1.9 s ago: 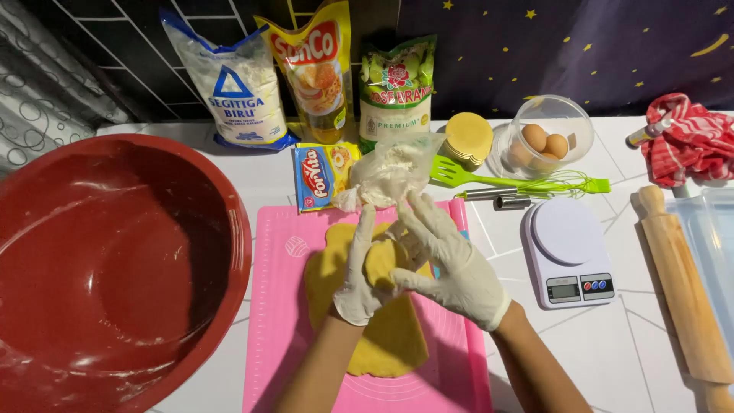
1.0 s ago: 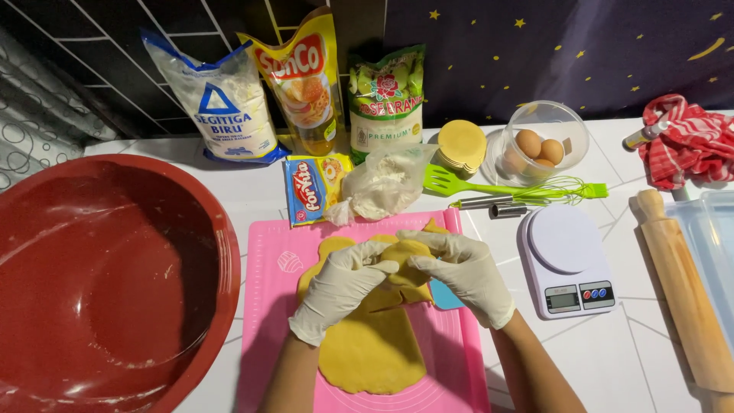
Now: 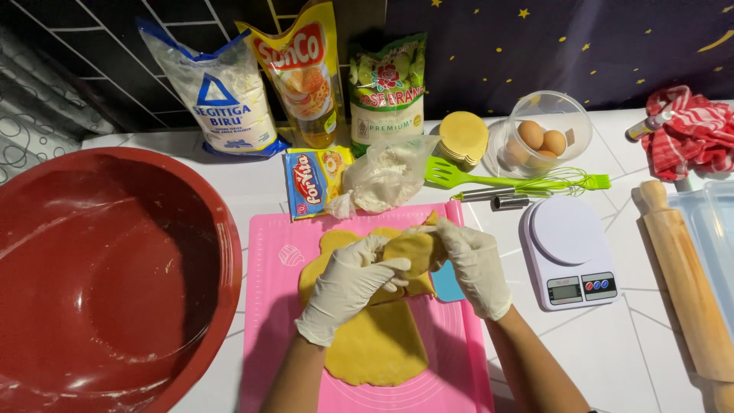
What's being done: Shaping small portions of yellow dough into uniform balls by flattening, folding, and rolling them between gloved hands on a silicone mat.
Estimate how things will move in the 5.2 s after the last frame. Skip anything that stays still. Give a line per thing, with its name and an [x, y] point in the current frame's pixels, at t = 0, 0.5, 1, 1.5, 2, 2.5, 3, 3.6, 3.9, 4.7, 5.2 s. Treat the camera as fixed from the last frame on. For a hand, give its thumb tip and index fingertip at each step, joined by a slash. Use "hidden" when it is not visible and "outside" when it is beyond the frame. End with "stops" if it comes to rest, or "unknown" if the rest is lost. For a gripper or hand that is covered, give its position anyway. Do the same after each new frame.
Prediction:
small round piece of yellow dough: [413, 252] [412, 250] [406, 240] [404, 239] [401, 249] [400, 257] [399, 265] [397, 255] [401, 249] [381, 267] [380, 269]
left hand: [420, 262]/[409, 253] [408, 261]/[399, 263] [415, 244]/[409, 245] [406, 257]/[397, 255] [410, 262]/[401, 244] [412, 262]/[407, 246] [428, 275]/[422, 264] [400, 251]/[394, 240] [395, 251]/[387, 234] [361, 223]/[403, 227] [366, 225]/[421, 215]
right hand: [430, 220]/[422, 239] [419, 227]/[422, 251] [422, 222]/[420, 219] [411, 260]/[410, 229] [403, 252]/[405, 235] [409, 256]/[411, 248] [403, 258]/[408, 254] [394, 268]/[402, 243] [395, 262]/[403, 234] [382, 263]/[395, 223] [375, 359]/[374, 281]

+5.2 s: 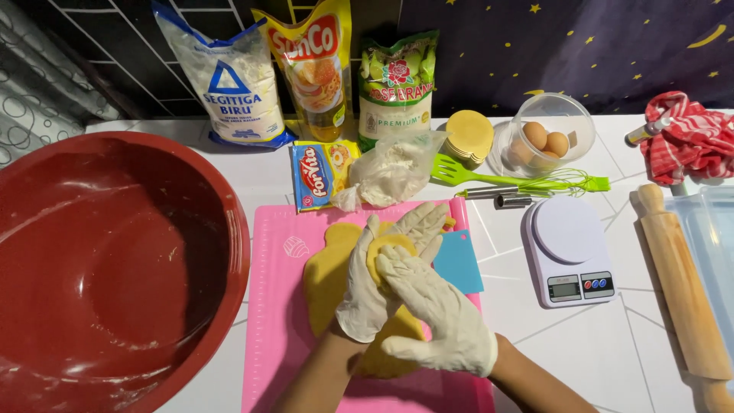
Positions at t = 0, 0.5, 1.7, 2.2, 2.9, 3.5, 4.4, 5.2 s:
small round piece of yellow dough: [391, 259] [389, 290] [387, 288] [383, 300] [394, 308] [387, 289] [395, 302] [388, 287]
left hand: [377, 216]/[431, 208] [360, 240]/[433, 230] [360, 244]/[420, 235] [361, 258]/[419, 245] [374, 260]/[437, 260] [359, 246]/[419, 239] [378, 253]/[442, 254] [361, 243]/[427, 239]
right hand: [384, 347]/[386, 270] [399, 352]/[400, 285] [388, 368]/[379, 307] [387, 350]/[389, 313] [379, 336]/[376, 289] [380, 356]/[379, 316] [388, 321]/[391, 282] [371, 355]/[374, 317]

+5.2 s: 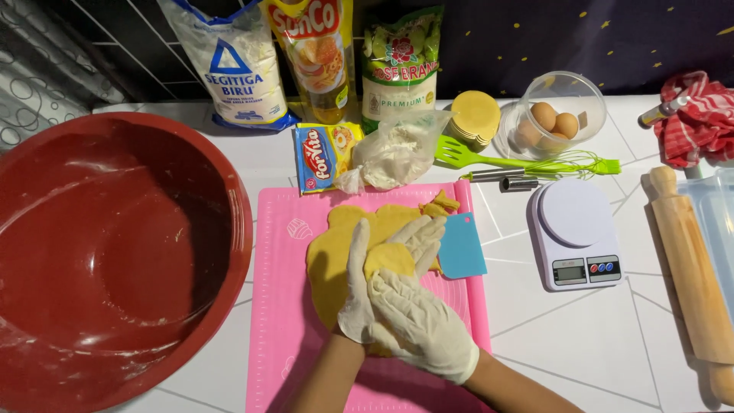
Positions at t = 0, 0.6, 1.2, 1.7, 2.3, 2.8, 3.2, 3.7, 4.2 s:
small round piece of yellow dough: [389, 265] [399, 254] [407, 207] [413, 219] [410, 213] [413, 213] [414, 221] [417, 221] [422, 207]
left hand: [362, 221]/[429, 218] [407, 230]/[395, 204] [408, 214]/[404, 194] [405, 220]/[404, 200] [402, 215]/[398, 191] [404, 219]/[402, 199] [407, 222]/[407, 205] [417, 224]/[416, 207] [418, 223]/[412, 215]
right hand: [372, 331]/[374, 294] [402, 261]/[409, 234] [420, 201]/[415, 201] [432, 210]/[427, 205] [426, 222]/[424, 223] [420, 232]/[440, 244] [429, 230]/[433, 245] [435, 210]/[437, 234] [437, 211]/[443, 228]

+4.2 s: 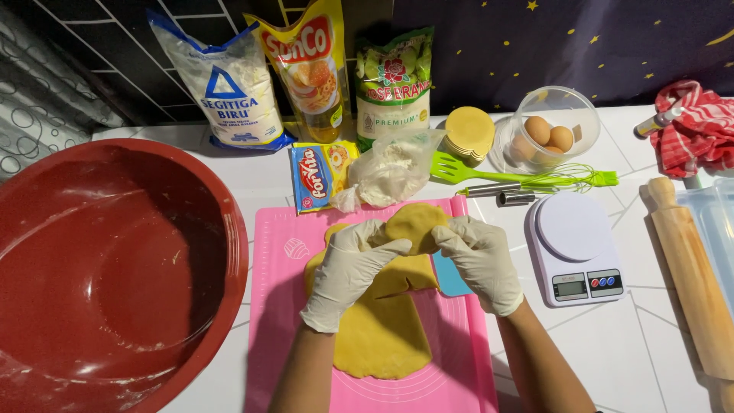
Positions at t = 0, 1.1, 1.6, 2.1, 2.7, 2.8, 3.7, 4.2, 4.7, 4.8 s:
small round piece of yellow dough: [416, 227] [414, 242] [414, 244] [411, 251] [412, 255] [413, 257] [412, 248] [412, 245] [412, 250] [416, 250]
left hand: [412, 244]/[407, 236] [421, 250]/[414, 234] [422, 250]/[421, 238] [427, 257]/[420, 251] [420, 260]/[420, 248] [420, 263]/[419, 251] [421, 247]/[418, 238] [407, 237]/[406, 231] [425, 253]/[419, 239] [424, 257]/[415, 240]
right hand: [432, 231]/[439, 247] [402, 250]/[409, 228] [407, 241]/[410, 229] [406, 250]/[410, 232] [412, 244]/[414, 235] [414, 240]/[413, 238] [419, 246]/[424, 243] [407, 252]/[412, 226] [420, 243]/[424, 239] [433, 239]/[435, 238]

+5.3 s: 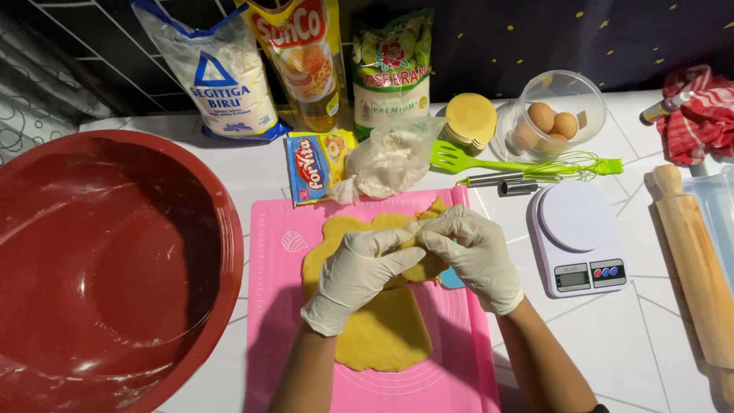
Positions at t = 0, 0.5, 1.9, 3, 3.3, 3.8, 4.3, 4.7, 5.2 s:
small round piece of yellow dough: [416, 249] [418, 241] [416, 240] [389, 267] [379, 291] [381, 301] [375, 309] [385, 300] [378, 297]
left hand: [423, 254]/[420, 243] [426, 239]/[425, 230] [421, 232]/[419, 225] [354, 222]/[413, 207] [349, 254]/[412, 228] [348, 249]/[415, 238] [342, 261]/[411, 247] [353, 247]/[419, 238] [345, 248]/[408, 234]
right hand: [419, 237]/[424, 234] [417, 234]/[419, 227] [412, 242]/[416, 228] [369, 349]/[371, 275] [373, 351]/[377, 281] [382, 364]/[381, 301] [381, 345]/[378, 298] [377, 365]/[374, 313] [391, 360]/[379, 319]

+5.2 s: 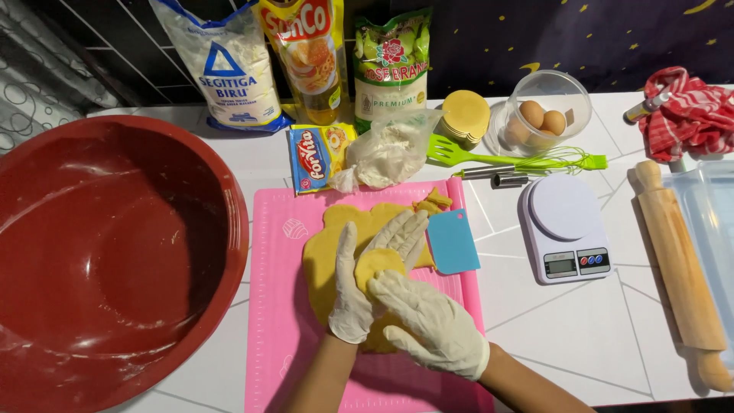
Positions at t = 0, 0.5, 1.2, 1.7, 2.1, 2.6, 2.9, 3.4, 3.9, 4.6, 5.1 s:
small round piece of yellow dough: [380, 271] [387, 267] [380, 267] [387, 278] [388, 259] [409, 219] [417, 208] [408, 205] [407, 204] [409, 205] [416, 208]
left hand: [349, 224]/[408, 212] [360, 221]/[414, 213] [341, 226]/[403, 207] [356, 230]/[418, 214] [351, 207]/[414, 198] [381, 178]/[413, 178] [415, 214]/[415, 199] [403, 205]/[402, 194] [405, 211]/[402, 201] [407, 212]/[405, 199] [413, 218]/[410, 202]
right hand: [391, 330]/[381, 291] [369, 332]/[379, 271] [379, 328]/[379, 286] [382, 312]/[377, 266] [402, 264]/[395, 220] [407, 208]/[409, 188] [428, 193]/[426, 180] [410, 217]/[419, 191] [407, 215]/[411, 191] [433, 209]/[427, 199] [403, 221]/[406, 204]

